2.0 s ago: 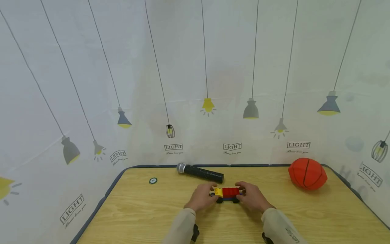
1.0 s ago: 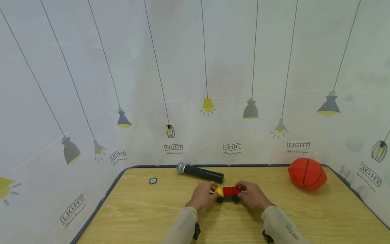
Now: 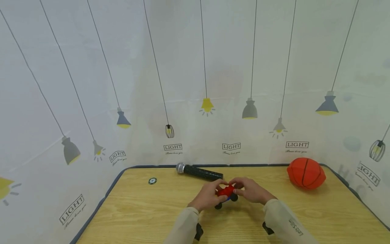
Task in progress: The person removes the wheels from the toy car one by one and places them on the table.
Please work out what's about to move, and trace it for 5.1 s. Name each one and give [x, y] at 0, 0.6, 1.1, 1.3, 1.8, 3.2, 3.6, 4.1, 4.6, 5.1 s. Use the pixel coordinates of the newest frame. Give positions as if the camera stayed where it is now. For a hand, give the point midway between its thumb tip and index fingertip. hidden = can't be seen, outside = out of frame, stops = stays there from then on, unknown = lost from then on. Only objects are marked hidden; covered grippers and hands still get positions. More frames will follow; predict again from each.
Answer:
black toy wheel: [234, 197] [230, 186] [230, 184] [230, 183] [231, 184] [230, 187] [231, 187] [231, 188] [234, 182] [235, 184]
black toy wheel: [218, 205] [220, 201] [224, 201] [225, 201] [229, 203] [227, 206] [226, 207] [226, 206] [222, 204] [220, 204]
left hand: [227, 187] [224, 180] [225, 179] [225, 179] [227, 180] [227, 184] [227, 184] [227, 184] [222, 183] [220, 183]
right hand: [229, 186] [230, 179] [229, 179] [229, 180] [228, 180] [227, 184] [228, 184] [228, 184] [232, 178] [235, 179]

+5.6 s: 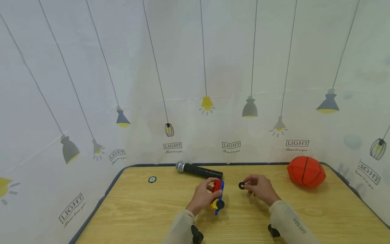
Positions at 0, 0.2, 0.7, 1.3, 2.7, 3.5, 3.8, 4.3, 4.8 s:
black toy wheel: [242, 185] [245, 187] [249, 187] stops
right hand: [242, 181] [245, 183] [249, 183] [249, 184] [251, 184] [242, 181] [231, 183] [221, 191] [220, 193]

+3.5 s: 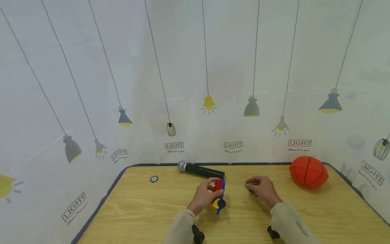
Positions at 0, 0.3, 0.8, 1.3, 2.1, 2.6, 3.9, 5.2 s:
red, yellow and blue toy car: [219, 195] [219, 194] [219, 193] [219, 191] [219, 192] [218, 191] [214, 188] [216, 188]
black toy wheel: [222, 203] [222, 203] [222, 201] [224, 199] [224, 199] [223, 198] [245, 184] [260, 188]
left hand: [221, 181] [221, 181] [219, 179] [219, 178] [220, 179] [219, 179] [214, 173] [213, 172]
right hand: [244, 181] [233, 183] [223, 191] [222, 193] [220, 195] [220, 194] [242, 177] [258, 183]

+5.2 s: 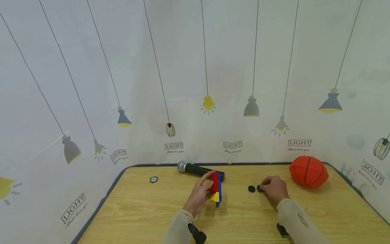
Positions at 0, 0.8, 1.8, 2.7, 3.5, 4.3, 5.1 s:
red, yellow and blue toy car: [216, 188] [218, 189] [219, 194] [222, 195] [220, 178] [214, 182] [221, 192]
black toy wheel: hidden hidden hidden hidden [211, 171] [215, 170] [225, 180]
black toy wheel: hidden hidden hidden [225, 187] [227, 173] [220, 187] [226, 200]
left hand: [213, 173] [215, 174] [219, 180] [223, 186] [212, 171] [209, 167] [220, 174]
right hand: [258, 183] [258, 184] [255, 178] [225, 185] [227, 171] [221, 178] [225, 176]

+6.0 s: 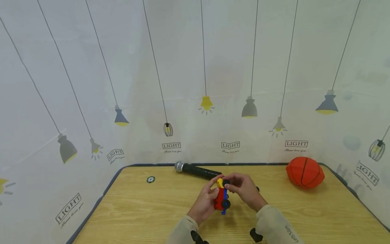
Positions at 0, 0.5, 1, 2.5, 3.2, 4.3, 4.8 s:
black toy wheel: [226, 183] [226, 184] [228, 183] [246, 184] [262, 187] [264, 190] [263, 189]
right hand: [223, 179] [223, 179] [223, 179] [245, 178] [260, 183] [264, 186] [263, 185]

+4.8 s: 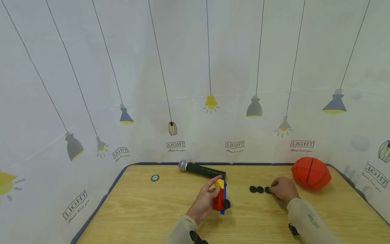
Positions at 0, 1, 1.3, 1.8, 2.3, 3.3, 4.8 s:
black toy wheel: [227, 204] [227, 205] [227, 203] [224, 203] [224, 202] [226, 199] [238, 202]
right hand: [268, 186] [266, 182] [261, 179] [246, 179] [236, 181] [222, 195] [233, 194]

